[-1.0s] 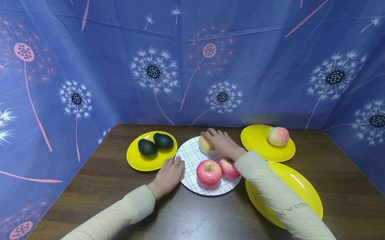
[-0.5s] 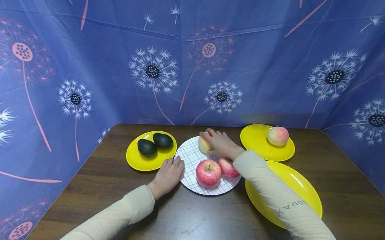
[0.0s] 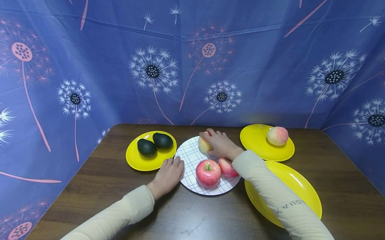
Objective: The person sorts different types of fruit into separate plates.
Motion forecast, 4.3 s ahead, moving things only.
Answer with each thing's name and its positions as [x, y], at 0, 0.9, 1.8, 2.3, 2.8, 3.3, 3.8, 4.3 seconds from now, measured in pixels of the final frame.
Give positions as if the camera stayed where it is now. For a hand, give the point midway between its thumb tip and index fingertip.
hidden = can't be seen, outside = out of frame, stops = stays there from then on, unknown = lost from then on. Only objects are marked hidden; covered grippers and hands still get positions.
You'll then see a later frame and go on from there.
yellow-pink peach: [207, 144] [210, 140] [233, 132] [246, 132] [253, 135] stops
right hand: [207, 145] [210, 141] [233, 133] [248, 132] [254, 135] [255, 136] stops

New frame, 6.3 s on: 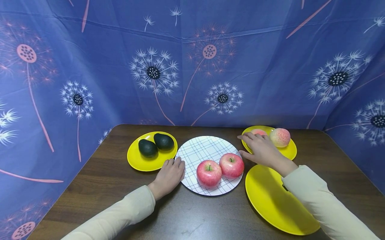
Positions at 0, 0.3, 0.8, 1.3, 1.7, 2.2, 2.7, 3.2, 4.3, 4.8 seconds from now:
red apple: [232, 165] [232, 165] [232, 165] [232, 165] [231, 166] [231, 165] [232, 165] [238, 163] [262, 163] [271, 168]
right hand: [244, 146] [240, 149] [235, 157] [232, 165] [231, 168] [231, 169] [231, 169] [239, 166] [262, 166] [271, 171]

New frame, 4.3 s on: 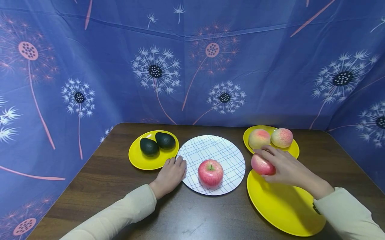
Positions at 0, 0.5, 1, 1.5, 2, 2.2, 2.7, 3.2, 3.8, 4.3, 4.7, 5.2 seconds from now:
red apple: [263, 163] [273, 168] [280, 173] [284, 175] stops
right hand: [264, 166] [273, 172] [280, 177] [285, 179] [285, 179] [285, 177] [277, 171] [263, 168] [242, 169] [226, 171] [219, 173] [212, 176]

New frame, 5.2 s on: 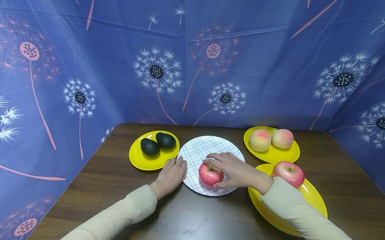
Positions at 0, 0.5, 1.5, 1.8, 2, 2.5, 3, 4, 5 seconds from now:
red apple: [211, 174] [211, 174] [211, 175] [213, 174] [214, 173] [224, 172] [237, 169] [257, 173] [266, 183]
right hand: [213, 177] [210, 178] [210, 180] [212, 179] [214, 178] [224, 176] [237, 173] [256, 177] [267, 189]

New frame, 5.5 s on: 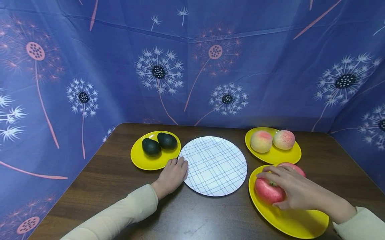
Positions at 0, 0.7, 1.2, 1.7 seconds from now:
right hand: [271, 195] [274, 198] [269, 195] [271, 181]

